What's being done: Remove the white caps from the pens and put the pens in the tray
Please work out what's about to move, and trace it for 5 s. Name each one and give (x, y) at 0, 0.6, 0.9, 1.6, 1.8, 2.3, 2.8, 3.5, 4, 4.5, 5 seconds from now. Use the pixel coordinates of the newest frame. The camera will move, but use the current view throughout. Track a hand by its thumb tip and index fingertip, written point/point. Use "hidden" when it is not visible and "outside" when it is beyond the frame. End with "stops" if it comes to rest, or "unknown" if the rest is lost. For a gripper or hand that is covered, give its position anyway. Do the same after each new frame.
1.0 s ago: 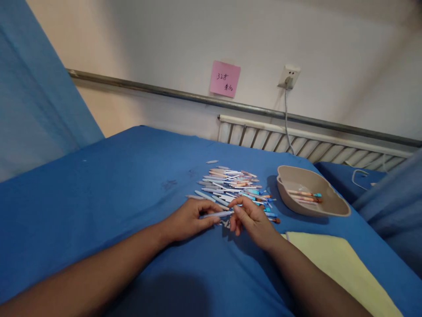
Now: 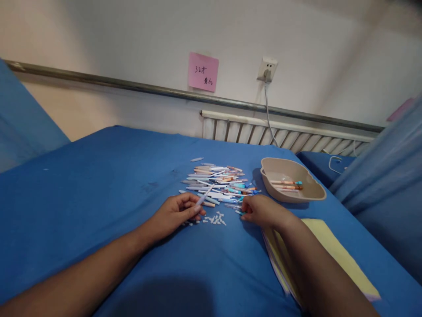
pale blue pen: (201, 200) (180, 176) (173, 174) (180, 175) (183, 177) (196, 193) (200, 197) (207, 207) (207, 211) stops
white pen refill: (209, 190) (184, 163) (176, 161) (185, 164) (189, 166) (204, 182) (208, 186) (218, 203) (218, 206) hidden hidden
translucent blue pen upper barrel: hidden hidden hidden hidden hidden hidden (247, 189) (229, 200) (225, 205) (225, 210) (225, 209)
left hand: (204, 209)/(204, 207) (184, 185)/(183, 185) (177, 182)/(177, 182) (185, 186)/(183, 185) (187, 187)/(186, 186) (199, 201)/(198, 199) (199, 203)/(202, 208) (205, 214)/(207, 213) (206, 216)/(209, 219) (207, 217)/(209, 222) (204, 208)/(208, 212)
right hand: (244, 219)/(244, 214) (238, 210)/(243, 210) (198, 223)/(195, 218) (201, 212)/(200, 207) (205, 208)/(204, 202) (252, 205)/(249, 204) (248, 201)/(246, 200) (231, 200)/(228, 202) (229, 205)/(226, 204) (223, 214)/(219, 212) (223, 213)/(218, 210)

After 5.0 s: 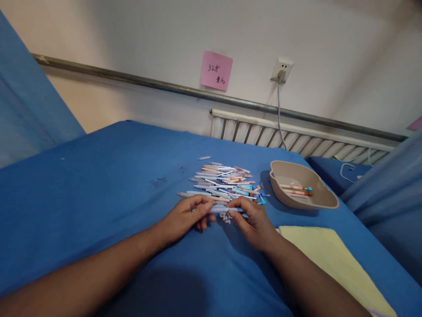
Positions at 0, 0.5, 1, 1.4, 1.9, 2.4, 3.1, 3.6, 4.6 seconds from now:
pale blue pen: (220, 210) (215, 207) (215, 210) (220, 219) (218, 202) (219, 201) (219, 206) stops
translucent blue pen upper barrel: (234, 210) (234, 209) (234, 210) (228, 217) (225, 197) (226, 196) (228, 203) stops
left hand: (214, 206)/(217, 211) (215, 212)/(212, 209) (216, 214)/(216, 202) (217, 225)/(219, 226) (214, 213)/(211, 212) (215, 213)/(211, 213) (214, 213)/(213, 212) stops
right hand: (232, 213)/(227, 210) (233, 211)/(228, 209) (232, 212)/(227, 210) (225, 225)/(219, 219) (260, 199)/(260, 198) (263, 205)/(261, 202) (246, 203)/(243, 201) (243, 206)/(237, 205) (245, 199)/(240, 192)

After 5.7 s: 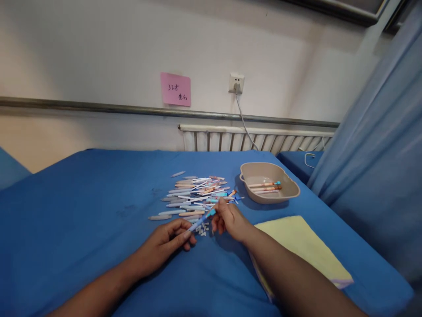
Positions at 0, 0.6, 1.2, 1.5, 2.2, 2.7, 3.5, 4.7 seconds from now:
pale blue pen: (200, 221) (257, 168) (272, 178) (272, 179) (272, 180) (266, 188) stops
translucent blue pen upper barrel: (206, 216) (260, 165) (275, 177) (274, 179) (275, 179) hidden hidden hidden
teal pen topper: (212, 212) (267, 162) (281, 176) (279, 178) (281, 179) (279, 186) stops
left hand: (193, 232)/(195, 237) (252, 175)/(247, 177) (266, 181)/(263, 180) (266, 183)/(263, 180) (269, 180)/(265, 178) (190, 203)/(189, 201) (182, 227)/(184, 226) (178, 206)/(177, 204)
right hand: (220, 200)/(211, 228) (209, 213)/(208, 216) (207, 213)/(204, 208) (208, 214)/(201, 201) unknown

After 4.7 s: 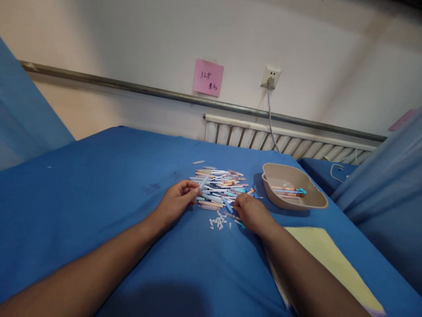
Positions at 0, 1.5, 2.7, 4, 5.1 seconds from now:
light blue pen barrel: (203, 184) (212, 199) (217, 213) hidden hidden
white pen refill: hidden (242, 191) (230, 208) (244, 189) (241, 192)
left hand: (202, 190)/(199, 188) (209, 203)/(209, 201) (218, 218)/(221, 217) (215, 186)/(213, 186) (214, 188)/(213, 188)
right hand: (237, 208)/(236, 209) (255, 184)/(252, 189) (225, 210)/(226, 211) (254, 181)/(251, 189) (251, 183)/(248, 190)

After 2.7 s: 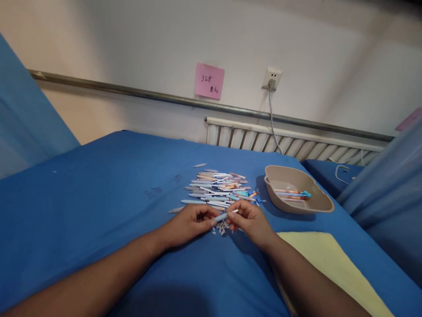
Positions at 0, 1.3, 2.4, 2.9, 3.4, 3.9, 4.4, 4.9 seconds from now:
white pen refill: (233, 212) (247, 192) (244, 195) stops
grey-blue pen barrel: hidden hidden hidden hidden hidden hidden (202, 180) (205, 195)
left hand: (221, 223)/(223, 221) (217, 189)/(216, 189) (216, 191)/(215, 191) (211, 183)/(209, 184) (215, 187)/(213, 188) (214, 185)/(210, 186) (208, 185)/(205, 187) (217, 202)/(213, 205)
right hand: (227, 214)/(229, 215) (258, 184)/(254, 193) (254, 186)/(251, 193) (253, 186)/(249, 193) (252, 187)/(247, 194) (251, 187)/(247, 194) (251, 188)/(247, 196) (254, 189)/(249, 194)

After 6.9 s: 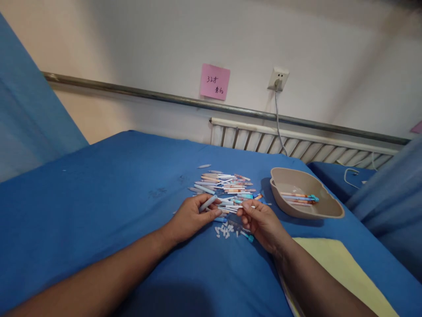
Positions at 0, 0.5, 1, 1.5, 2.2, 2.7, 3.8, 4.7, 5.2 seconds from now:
white pen refill: (236, 203) (241, 202) (240, 203) (233, 216) (241, 217) (221, 189) (214, 184) (207, 182) (209, 186)
grey-blue pen barrel: (208, 203) (212, 201) (211, 200) (225, 218) (230, 226) (215, 210) (208, 205) (201, 203) (199, 205)
left hand: (223, 212)/(220, 206) (215, 204)/(212, 215) (214, 203)/(212, 214) (226, 220)/(223, 232) (233, 233)/(232, 238) (218, 203)/(224, 205) (212, 201)/(212, 202) (206, 197)/(207, 195) (206, 200)/(208, 199)
right hand: (245, 204)/(244, 208) (251, 201)/(249, 205) (250, 201)/(248, 206) (237, 212)/(231, 215) (273, 196)/(239, 194) (244, 213)/(246, 214) (254, 198)/(255, 202) (226, 220)/(223, 220) (219, 221)/(214, 219)

